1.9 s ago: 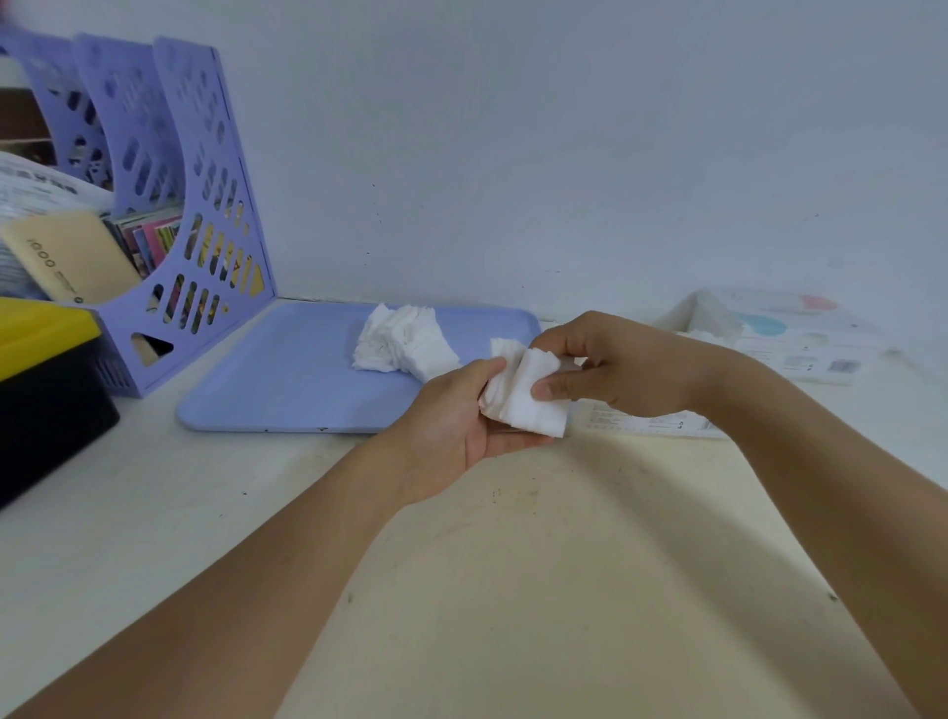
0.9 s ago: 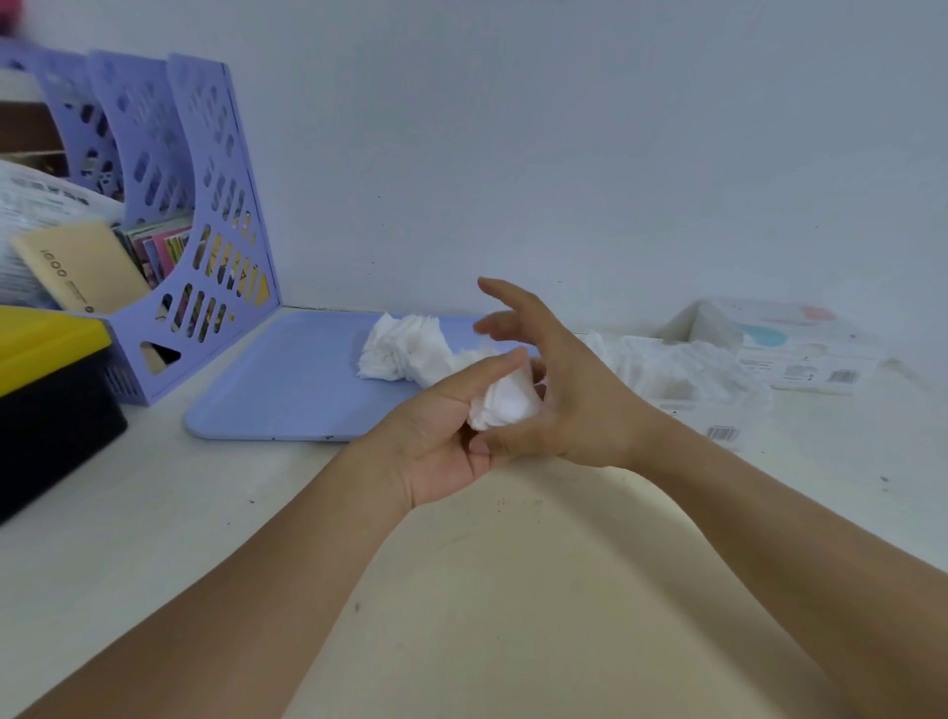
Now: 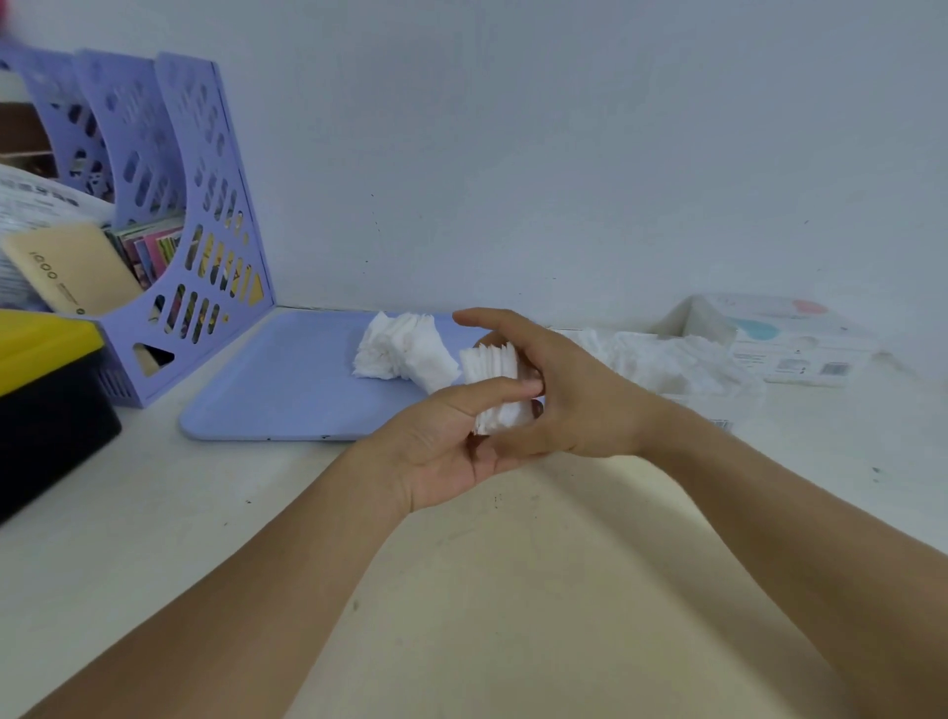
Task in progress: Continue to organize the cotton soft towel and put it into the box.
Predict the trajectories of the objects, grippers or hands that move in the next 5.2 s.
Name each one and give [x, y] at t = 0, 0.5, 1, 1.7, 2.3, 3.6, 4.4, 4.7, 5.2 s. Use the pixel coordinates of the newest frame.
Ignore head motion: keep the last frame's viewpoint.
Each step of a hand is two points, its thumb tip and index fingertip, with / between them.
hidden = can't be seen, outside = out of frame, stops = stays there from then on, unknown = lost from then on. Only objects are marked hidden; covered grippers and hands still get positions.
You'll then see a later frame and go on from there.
stack of white cotton towels: [495, 383] [633, 308] hidden hidden hidden hidden hidden hidden hidden
stack of white cotton towels: [425, 351] [425, 351] [425, 351] [425, 351] [425, 351] [450, 378] [468, 324] [440, 348] [465, 331]
left hand: [544, 390]/[564, 372] [610, 320]/[594, 324] [621, 428]/[623, 383] [602, 401]/[594, 402] [382, 320]/[363, 291] [415, 354]/[419, 345] [434, 326]/[445, 327] [436, 339]/[437, 328] [441, 327]/[456, 326]
right hand: [487, 445]/[461, 326] [621, 295]/[632, 302] [640, 382]/[673, 370] [584, 343]/[626, 399] [484, 372]/[471, 366] [462, 393]/[469, 364] [500, 305]/[494, 313] [516, 265]/[505, 275] [481, 321]/[471, 328]

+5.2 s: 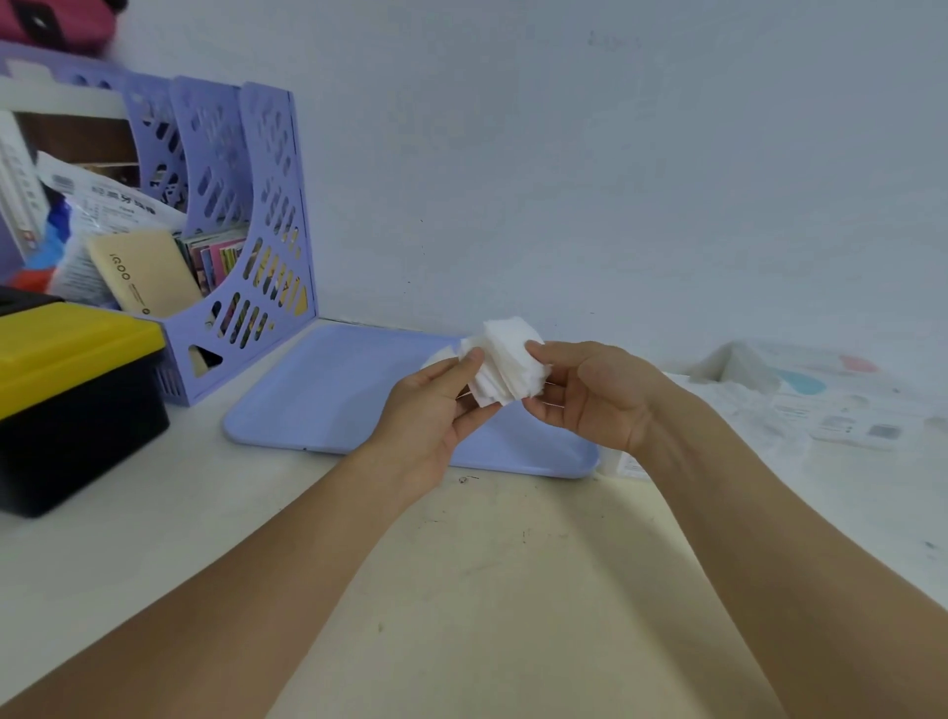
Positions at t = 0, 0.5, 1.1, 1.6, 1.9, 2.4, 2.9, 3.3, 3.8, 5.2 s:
stack of white cotton towels: [505, 360] [500, 356] [497, 392] [482, 388] [490, 384] [493, 378] [498, 380] [495, 377] [492, 383] [484, 375]
left hand: [483, 355]/[496, 355] [478, 356]/[492, 360] [502, 372]/[511, 370] [480, 336]/[515, 347] [464, 340]/[523, 358] [496, 340]/[527, 350] [498, 333]/[540, 349] [501, 341]/[532, 354] [496, 373]/[508, 365] [481, 359]/[521, 360]
right hand: [523, 352]/[511, 358] [512, 349]/[506, 348] [494, 429]/[490, 359] [486, 396]/[493, 378] [493, 407]/[500, 368] [502, 381]/[511, 364] [511, 374]/[510, 361] [507, 366]/[515, 363] [520, 332]/[538, 331] [497, 378]/[494, 364]

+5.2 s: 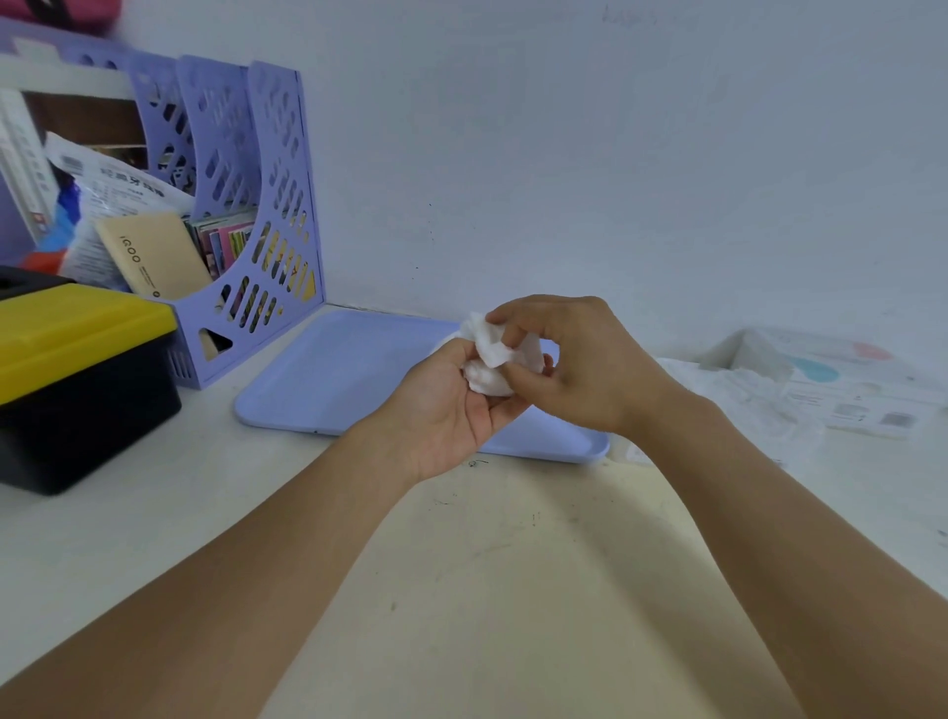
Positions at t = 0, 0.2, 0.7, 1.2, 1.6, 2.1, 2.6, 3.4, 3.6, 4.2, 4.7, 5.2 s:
stack of white cotton towels: [495, 359] [496, 356] [501, 348] [509, 347] [502, 350] [519, 350] [517, 349] [513, 345] [515, 345] [529, 343] [522, 349] [517, 354]
left hand: [492, 343]/[532, 344] [488, 340]/[530, 337] [488, 326]/[531, 332] [496, 343]/[518, 334] [499, 333]/[531, 331] [498, 342]/[530, 351] [513, 362]/[533, 358] [501, 352]/[533, 344] [501, 358]/[530, 349] [505, 368]/[527, 350] [507, 354]/[532, 354] [508, 362]/[535, 357]
right hand: [508, 362]/[504, 348] [490, 390]/[502, 345] [516, 339]/[520, 340] [525, 326]/[540, 321] [497, 358]/[513, 342] [507, 367]/[540, 340] [493, 383]/[535, 344] [493, 364]/[533, 340] [488, 381]/[538, 344] [515, 353]/[559, 327] [512, 382]/[543, 340] [507, 388]/[539, 348]

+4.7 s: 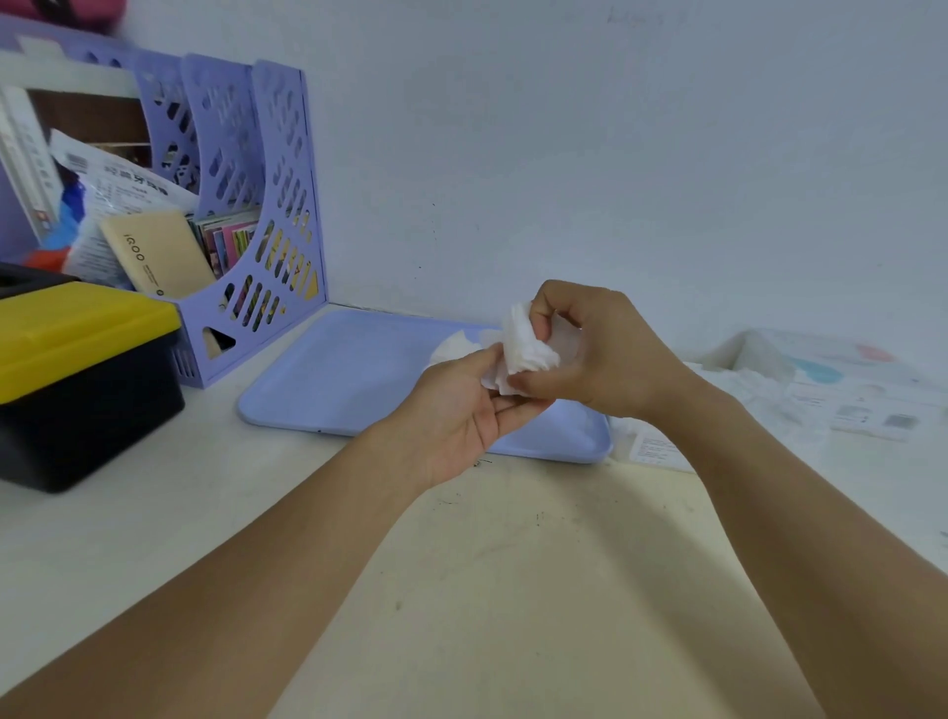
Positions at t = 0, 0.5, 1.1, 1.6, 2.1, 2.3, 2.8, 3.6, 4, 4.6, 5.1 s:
stack of white cotton towels: [526, 348] [522, 354] [538, 339] [528, 350] [547, 335] [543, 338] [525, 366] [551, 387] [696, 377] hidden hidden
left hand: [511, 353]/[536, 354] [513, 362]/[539, 356] [518, 376]/[541, 360] [512, 376]/[539, 364] [505, 373]/[534, 366] [512, 381]/[540, 373] [508, 321]/[548, 361] [548, 359]/[535, 366] [698, 422]/[662, 375] [671, 455]/[659, 430] [636, 428]/[641, 417]
right hand: [516, 381]/[548, 340] [511, 388]/[543, 348] [538, 346]/[572, 325] [521, 394]/[540, 347] [542, 362]/[572, 322] [529, 365]/[557, 320] [504, 404]/[523, 358] [537, 380]/[537, 370] [682, 347]/[686, 365] [677, 420]/[697, 421] [646, 387]/[660, 421]

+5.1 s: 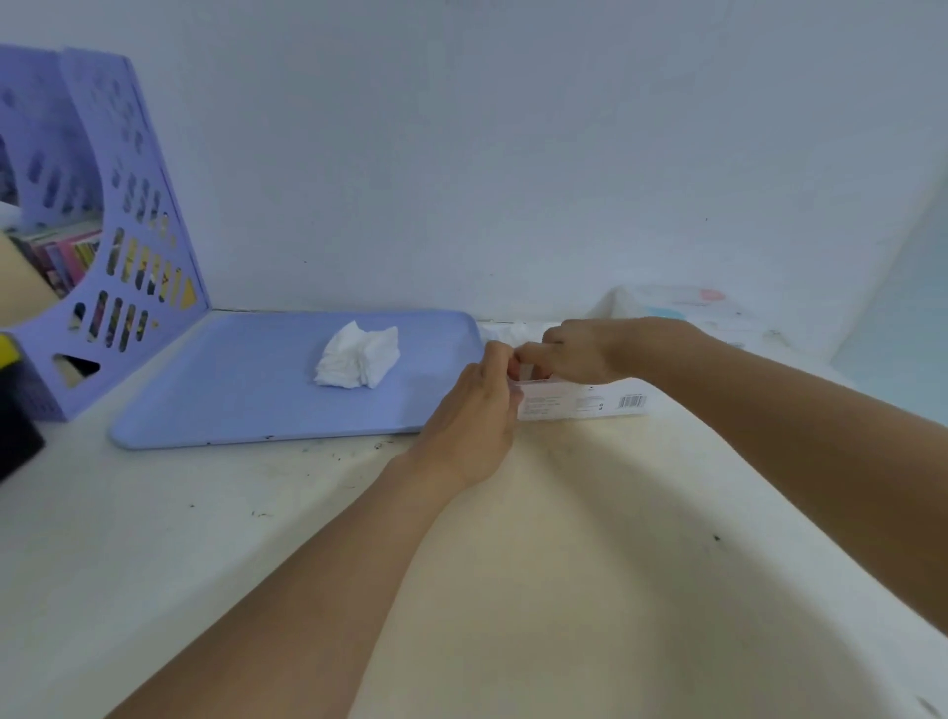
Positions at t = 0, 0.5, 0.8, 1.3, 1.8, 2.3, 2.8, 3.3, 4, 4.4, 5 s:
small stack of white cotton towels: [379, 356] [379, 356] [364, 353] [409, 349] [459, 306] [442, 327] [421, 320] [429, 325] [526, 318] hidden hidden
bunch of white cotton towels: [341, 357] [341, 357] [340, 367] [377, 367] [396, 337] [420, 378] [410, 383] stops
left hand: [517, 388]/[516, 378] [307, 333]/[287, 284] [320, 344]/[342, 348] [392, 346]/[388, 341] [408, 342]/[396, 327] [421, 363]/[409, 339] [417, 303]/[437, 307] [424, 314]/[451, 312] [493, 362]/[475, 308] [527, 418]/[534, 377] [524, 403]/[515, 375]
right hand: [520, 351]/[539, 378] [409, 348]/[378, 312] [366, 371]/[342, 345] [405, 373]/[383, 329] [468, 314]/[456, 305] [461, 329]/[450, 316] [442, 326]/[418, 304] [402, 358]/[415, 310] [523, 306]/[538, 307] [542, 373]/[553, 361] [521, 352]/[538, 389]

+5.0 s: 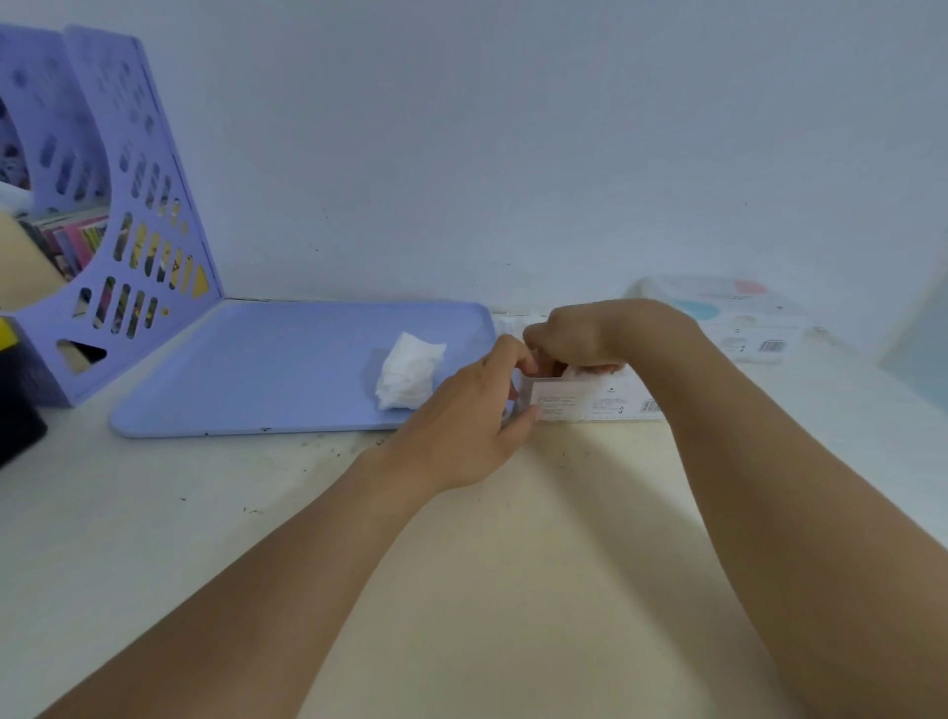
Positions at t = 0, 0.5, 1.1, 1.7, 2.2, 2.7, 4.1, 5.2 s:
bunch of white cotton towels: [409, 372] [409, 372] [387, 335] [389, 335] [399, 327] [409, 330] [423, 344] [421, 343]
left hand: [537, 401]/[529, 370] [379, 335]/[356, 367] [417, 328]/[426, 327] [399, 315]/[429, 330] [408, 315]/[433, 331] [422, 317]/[447, 334] [424, 335]/[449, 346] [440, 359]/[458, 344]
right hand: [536, 346]/[554, 386] [422, 335]/[446, 362] [427, 328]/[415, 307] [434, 313]/[425, 303] [442, 292]/[434, 293] [445, 293]/[440, 294] [454, 319]/[441, 318] [453, 343]/[423, 322]

